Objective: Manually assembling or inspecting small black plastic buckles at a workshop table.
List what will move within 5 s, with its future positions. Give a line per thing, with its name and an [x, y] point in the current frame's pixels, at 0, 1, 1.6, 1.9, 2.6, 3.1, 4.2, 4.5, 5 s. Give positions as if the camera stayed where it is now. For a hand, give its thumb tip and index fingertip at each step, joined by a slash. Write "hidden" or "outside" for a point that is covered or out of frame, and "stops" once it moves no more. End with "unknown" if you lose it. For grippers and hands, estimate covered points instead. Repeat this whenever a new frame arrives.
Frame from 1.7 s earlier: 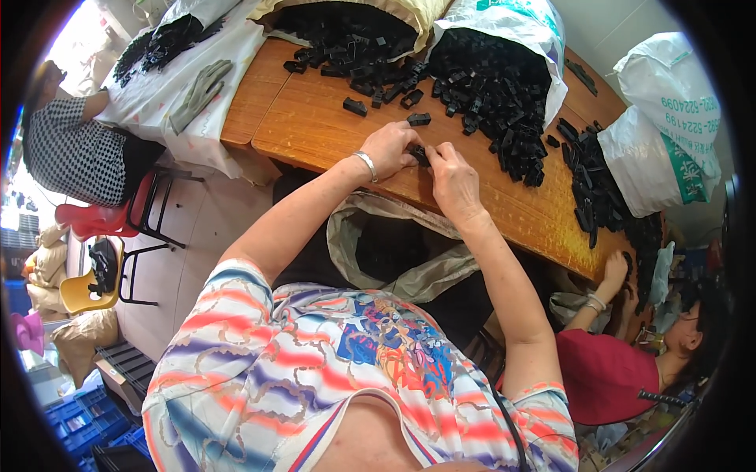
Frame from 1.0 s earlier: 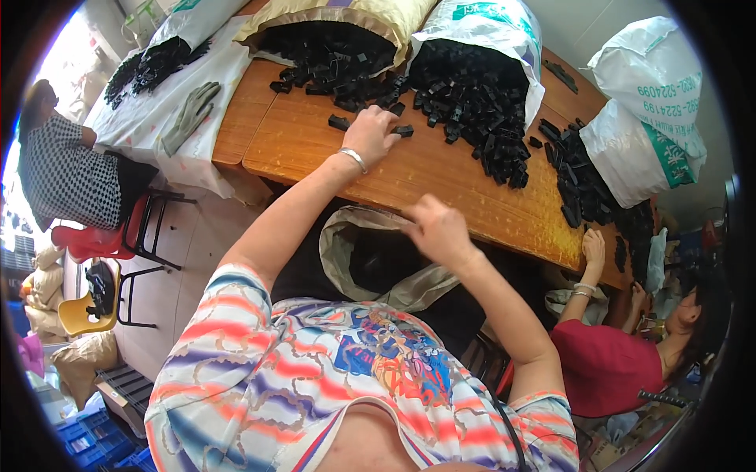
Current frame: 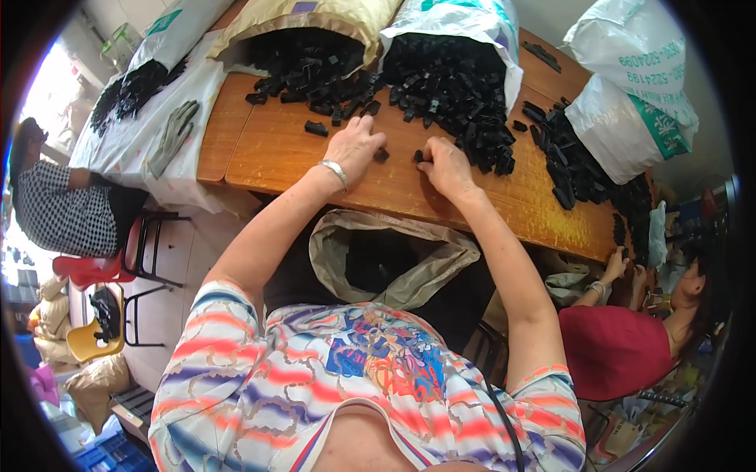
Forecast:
black plastic buckle insert: [419, 157] [384, 164] hidden hidden hidden hidden hidden hidden hidden
black plastic buckle frame: [315, 129] [315, 129] [388, 161] [397, 160] [396, 161] [386, 160] hidden hidden hidden
black plastic buckle insert: hidden hidden hidden [466, 152] [430, 158] [397, 165] hidden hidden hidden
black plastic buckle frame: hidden [371, 111] [371, 111] [371, 111] [371, 111] [371, 111] [394, 156] [395, 162] [390, 162]
black plastic buckle insert: hidden hidden hidden hidden hidden hidden [479, 161] [423, 165] [403, 163]
left hand: [367, 151]/[379, 145] [364, 162]/[367, 145] [383, 155]/[382, 151] [389, 166]/[390, 153] [388, 170]/[387, 156] [386, 169]/[387, 157] [379, 165]/[387, 156] [387, 171]/[394, 148] [385, 169]/[386, 155]
right hand: [422, 165]/[428, 155] [392, 169]/[383, 154] [465, 169]/[469, 163] [460, 157]/[473, 149] [433, 166]/[433, 153] [407, 172]/[398, 159] [473, 168]/[482, 161] [431, 171]/[431, 158] [410, 164]/[402, 153]

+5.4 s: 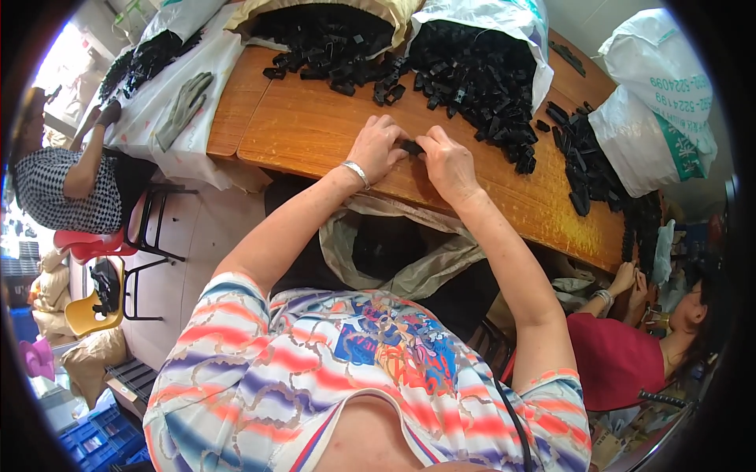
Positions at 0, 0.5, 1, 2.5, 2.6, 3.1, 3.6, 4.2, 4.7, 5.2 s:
black plastic buckle frame: [395, 93] [395, 93] [394, 93] [425, 151] [425, 151] [423, 150] [420, 156] hidden hidden hidden
black plastic buckle insert: hidden hidden hidden [449, 160] [452, 157] [434, 153] [424, 159] hidden hidden hidden
black plastic buckle frame: hidden hidden hidden [392, 90] [392, 90] [392, 90] [392, 90] [395, 89] [423, 144] [427, 155]
black plastic buckle insert: hidden hidden hidden hidden hidden hidden hidden hidden [495, 157] [469, 156]
left hand: [402, 151]/[404, 139] [404, 149]/[406, 137] [370, 99]/[387, 91] [416, 152]/[423, 135] [415, 154]/[421, 136] [414, 156]/[415, 141] [410, 158]/[418, 148] [394, 92]/[390, 83] [413, 151]/[417, 141] [415, 160]/[420, 144]
right hand: [426, 150]/[418, 141] [423, 157]/[422, 151] [400, 232]/[397, 214] [454, 165]/[453, 151] [455, 164]/[456, 152] [433, 158]/[433, 144] [434, 165]/[431, 153] [485, 187]/[487, 178] [488, 164]/[500, 150] [462, 164]/[469, 150]

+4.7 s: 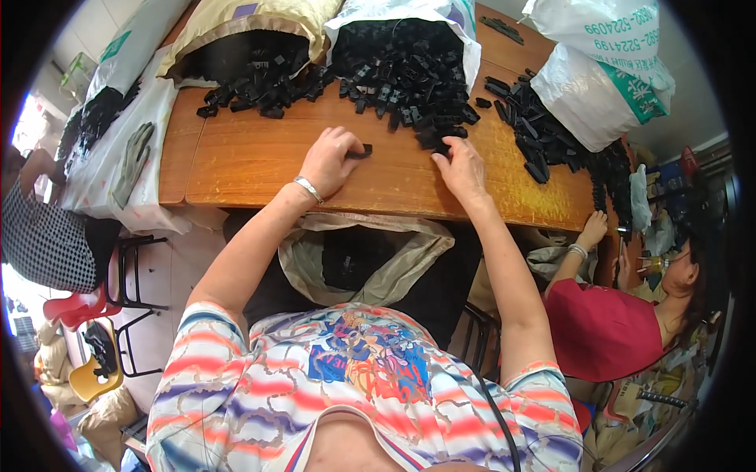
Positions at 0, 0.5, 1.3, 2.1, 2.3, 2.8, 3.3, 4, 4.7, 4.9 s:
black plastic buckle frame: [359, 151] [364, 161] [367, 169] [363, 168] [359, 170] [364, 235] hidden hidden hidden hidden
black plastic buckle insert: [441, 146] [412, 152] [410, 163] [379, 168] [369, 172] hidden hidden hidden hidden hidden
black plastic buckle frame: hidden hidden hidden hidden hidden [318, 91] [338, 108] [352, 158] [352, 234] hidden
black plastic buckle insert: hidden [392, 146] [392, 146] [392, 146] [392, 146] [392, 146] [391, 146] [365, 158] [359, 235] hidden
left hand: [354, 159]/[356, 148] [357, 168]/[358, 151] [358, 173]/[358, 157] [360, 176]/[360, 163] [360, 175]/[358, 161] [326, 104]/[318, 94] [330, 113]/[324, 111] [349, 169]/[346, 153] [276, 121]/[284, 106] [278, 106]/[272, 94]
right hand: [435, 154]/[445, 138] [407, 161]/[411, 145] [411, 171]/[413, 155] [379, 174]/[376, 160] [374, 183]/[370, 160] [376, 243]/[370, 225] [393, 152]/[395, 139] [363, 164]/[360, 151] [364, 242]/[355, 225] [365, 235]/[363, 225]

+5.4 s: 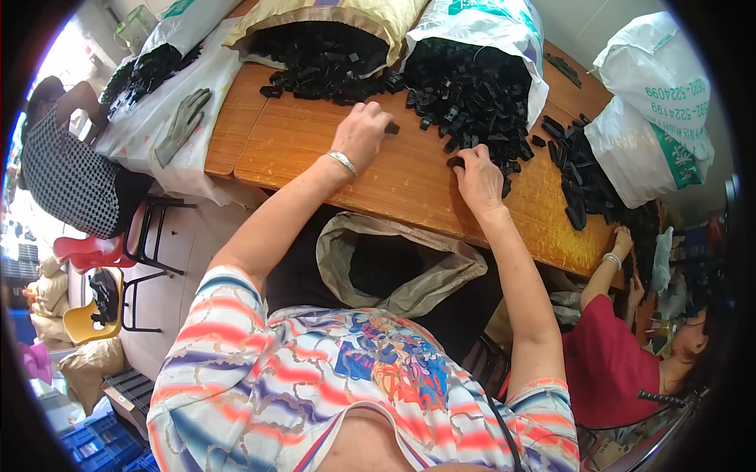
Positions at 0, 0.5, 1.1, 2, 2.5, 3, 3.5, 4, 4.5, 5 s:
black plastic buckle frame: [391, 127] [377, 139] [377, 139] [377, 139] [377, 139] [387, 141] [401, 156] [395, 156] [384, 227] hidden
black plastic buckle frame: hidden [414, 167] [403, 173] [397, 172] [398, 181] hidden hidden hidden hidden hidden
black plastic buckle insert: [456, 163] [445, 172] [444, 192] [409, 173] [404, 184] hidden hidden hidden hidden hidden
black plastic buckle insert: hidden hidden hidden hidden hidden hidden [447, 155] [408, 157] [397, 228] hidden
left hand: [379, 128]/[390, 118] [410, 173]/[411, 168] [396, 178]/[402, 160] [399, 184]/[397, 168] [378, 171]/[389, 156] [379, 142]/[379, 135] [399, 166]/[404, 152] [389, 161]/[390, 148] [337, 122]/[335, 106] [353, 118]/[354, 92]
right hand: [457, 166]/[462, 153] [438, 175]/[445, 170] [451, 191]/[449, 179] [408, 179]/[408, 168] [408, 192]/[404, 172] [446, 159]/[449, 153] [447, 158]/[450, 145] [411, 162]/[404, 151] [401, 237]/[396, 221] [421, 173]/[418, 165]

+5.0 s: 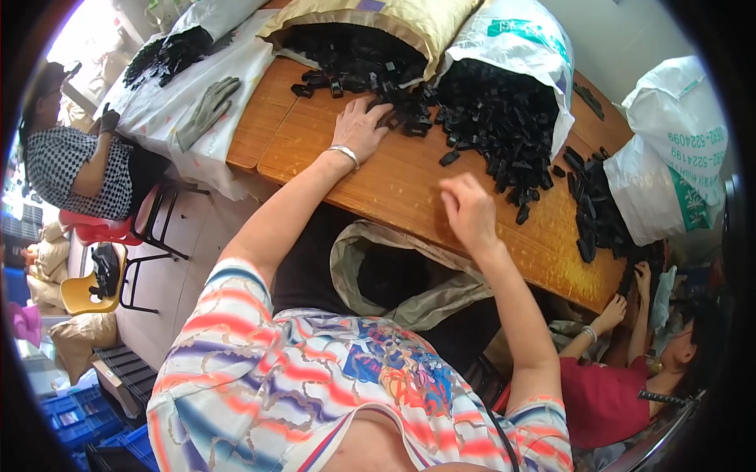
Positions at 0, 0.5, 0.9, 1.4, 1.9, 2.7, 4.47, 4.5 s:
black plastic buckle insert: [449, 158] [453, 171] [452, 191] [466, 189] [471, 207] [435, 199] hidden hidden
black plastic buckle frame: hidden [399, 152] [403, 152] [430, 181] [440, 198] [428, 195] hidden hidden
black plastic buckle frame: hidden hidden hidden [381, 153] [381, 153] [381, 153] [434, 203] [434, 203]
left hand: [384, 128]/[387, 103] [401, 165]/[409, 133] [399, 160]/[397, 147] [421, 193]/[422, 185] [430, 192]/[442, 186] [424, 203]/[426, 188] [421, 197]/[436, 187] [422, 199]/[438, 188]
right hand: [446, 192]/[443, 184] [453, 176]/[459, 165] [448, 196]/[455, 182] [459, 195]/[462, 179] [468, 215]/[476, 202] [438, 208]/[439, 191] [500, 209]/[510, 208] [494, 212]/[502, 210]

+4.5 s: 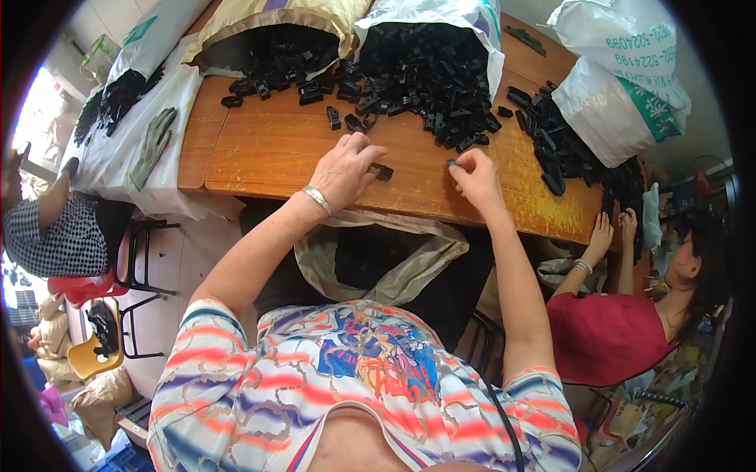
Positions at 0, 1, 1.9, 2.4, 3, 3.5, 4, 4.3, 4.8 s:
black plastic buckle insert: [452, 165] [391, 171] hidden hidden hidden hidden hidden hidden hidden
black plastic buckle frame: [353, 124] [353, 124] [355, 123] [377, 164] [375, 165] [371, 166] hidden hidden hidden
black plastic buckle insert: hidden hidden hidden [457, 148] [397, 161] [380, 169] hidden hidden hidden
black plastic buckle frame: [333, 118] [333, 118] [333, 118] [333, 118] [333, 118] [333, 118] [336, 123] [371, 147] [369, 151]
black plastic buckle insert: hidden hidden hidden hidden hidden hidden hidden [456, 140] [409, 151]
left hand: [368, 172]/[381, 156] [369, 174]/[371, 159] [367, 140]/[355, 135] [370, 174]/[374, 155] [368, 171]/[367, 156] [368, 171]/[371, 159] [336, 126]/[340, 119] [372, 141]/[370, 141] [367, 161]/[363, 146]
right hand: [447, 166]/[456, 162] [385, 175]/[385, 165] [450, 157]/[450, 150] [456, 149]/[459, 144] [395, 169]/[396, 155] [384, 175]/[380, 164] [397, 208]/[395, 195] [454, 143]/[454, 131] [411, 156]/[413, 142]

